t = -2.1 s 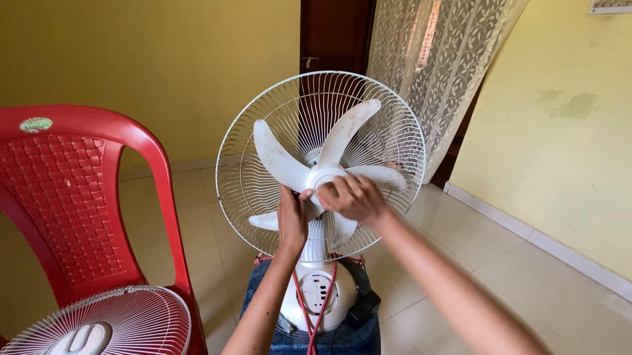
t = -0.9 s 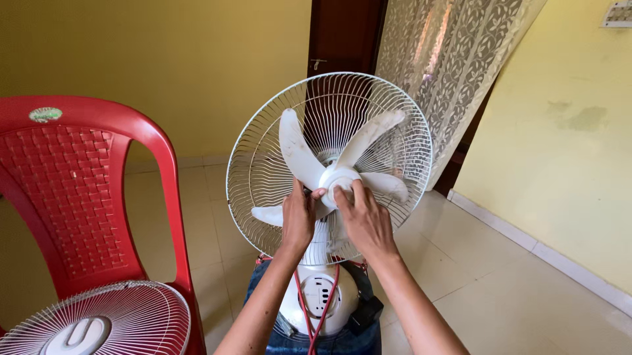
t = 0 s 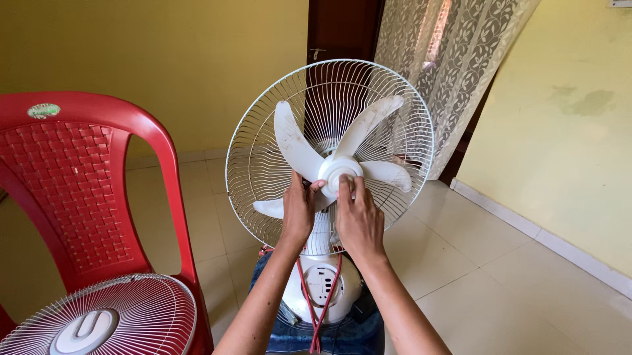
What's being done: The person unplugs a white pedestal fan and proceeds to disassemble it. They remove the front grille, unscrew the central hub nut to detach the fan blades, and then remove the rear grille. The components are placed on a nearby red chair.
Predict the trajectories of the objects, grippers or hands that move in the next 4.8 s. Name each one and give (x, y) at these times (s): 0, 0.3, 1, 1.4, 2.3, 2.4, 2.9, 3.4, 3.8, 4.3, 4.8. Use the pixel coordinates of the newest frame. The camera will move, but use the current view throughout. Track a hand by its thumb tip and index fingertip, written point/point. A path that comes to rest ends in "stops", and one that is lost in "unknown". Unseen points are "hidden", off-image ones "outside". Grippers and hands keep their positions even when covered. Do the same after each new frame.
left hand: (318, 180)/(305, 159) (319, 180)/(306, 160) (318, 179)/(303, 156) (318, 179)/(305, 159) (277, 185)/(234, 184) (266, 192)/(207, 202) (285, 213)/(271, 197) stops
right hand: (339, 193)/(348, 176) (337, 188)/(350, 184) (343, 197)/(343, 176) (337, 199)/(342, 178) (349, 199)/(340, 175) (348, 199)/(341, 174) (334, 196)/(360, 176) (336, 198)/(339, 177) (341, 197)/(344, 175) (336, 195)/(353, 188) (335, 192)/(346, 178)

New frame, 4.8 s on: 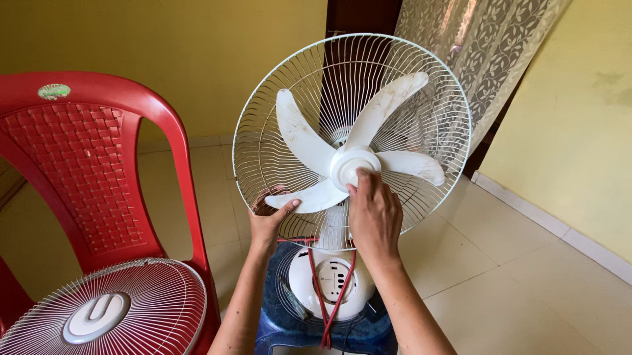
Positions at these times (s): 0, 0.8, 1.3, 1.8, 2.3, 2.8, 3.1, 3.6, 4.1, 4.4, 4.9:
white round hub cap nut: (357, 174) (357, 175) (357, 176) (358, 176) (357, 175) (359, 174) (358, 177) (345, 219) (274, 314) (279, 312) (279, 312)
right hand: (350, 186)/(362, 172) (353, 186)/(361, 177) (358, 193)/(363, 177) (351, 194)/(372, 173) (350, 185)/(371, 176) (355, 187)/(364, 175) (349, 194)/(374, 171) (341, 226)/(357, 203) (272, 318)/(282, 306) (273, 308)/(289, 283) (355, 197)/(337, 158)

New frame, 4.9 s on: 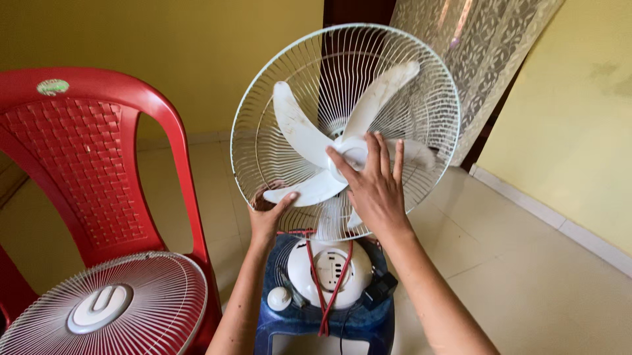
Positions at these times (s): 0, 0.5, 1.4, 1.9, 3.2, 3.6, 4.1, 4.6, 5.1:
left hand: (292, 197)/(282, 185) (294, 202)/(280, 187) (285, 204)/(279, 188) (285, 206)/(279, 184) (287, 212)/(281, 191) (285, 212)/(279, 189) (283, 211)/(268, 191) (284, 213)/(273, 191) (285, 210)/(274, 186)
right hand: (350, 185)/(332, 145) (328, 178)/(363, 135) (335, 185)/(362, 134) (355, 182)/(326, 156) (333, 179)/(372, 137) (362, 177)/(330, 149) (336, 178)/(373, 151) (333, 177)/(342, 140) (351, 196)/(326, 160)

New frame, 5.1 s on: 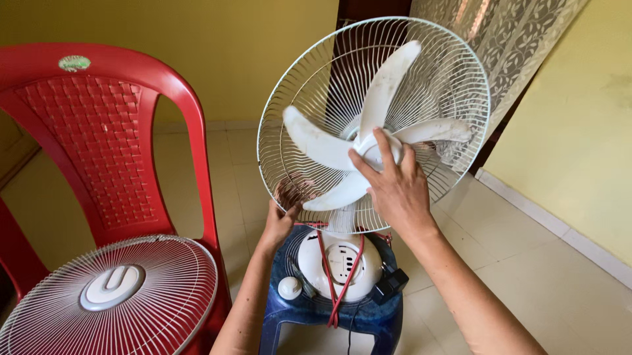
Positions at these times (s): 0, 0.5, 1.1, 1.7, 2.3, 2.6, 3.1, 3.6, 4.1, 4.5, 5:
white five-blade fan propeller: (377, 151) (379, 153) (379, 156) (378, 153) (378, 153) (378, 152) (379, 158) (283, 216) (127, 268) (139, 281) (134, 266)
left hand: (301, 202)/(291, 177) (303, 202)/(296, 181) (304, 202)/(299, 183) (301, 202)/(286, 177) (299, 204)/(283, 180) (300, 206)/(295, 191) (296, 220)/(288, 213) (213, 278)/(210, 270) (70, 335)/(65, 334) (90, 335)/(64, 328) (140, 292)/(154, 261)
right hand: (372, 191)/(351, 153) (369, 188)/(356, 143) (358, 177)/(386, 135) (382, 179)/(364, 138) (366, 179)/(385, 133) (372, 182)/(364, 138) (365, 182)/(387, 132) (277, 254)/(279, 196) (206, 313)/(179, 276) (227, 331)/(201, 291) (247, 334)/(226, 293)

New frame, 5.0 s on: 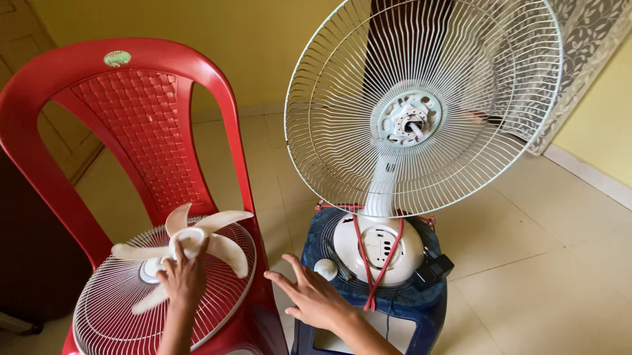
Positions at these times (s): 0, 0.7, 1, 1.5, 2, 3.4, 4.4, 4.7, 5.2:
white plastic grille lock ring: (411, 120) (411, 120) (411, 120) (411, 120) (413, 129) (413, 131) stops
left hand: (195, 265)/(206, 238) (292, 258)/(265, 214) (346, 261)/(320, 207) (356, 187)/(287, 161) (340, 169)/(335, 161) (342, 168)/(337, 161) stops
right hand: (289, 312)/(268, 272) (314, 294)/(304, 251) (366, 271)/(370, 227) (403, 190)/(444, 154) (399, 132)/(432, 121) (399, 137)/(429, 113) (401, 147)/(437, 113) (411, 144)/(422, 116) (408, 145)/(429, 116)

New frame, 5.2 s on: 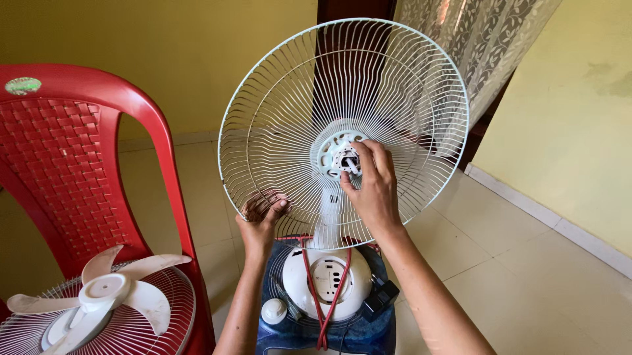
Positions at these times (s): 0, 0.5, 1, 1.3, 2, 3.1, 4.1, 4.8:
left hand: (283, 201)/(278, 195) (276, 206)/(272, 202) (295, 226)/(293, 221) stops
right hand: (341, 173)/(357, 146) (332, 168)/(355, 147) (337, 170)/(348, 147) (327, 168)/(363, 142) (328, 165)/(360, 142) (333, 169)/(348, 145) (347, 170)/(352, 145) (337, 169)/(351, 143)

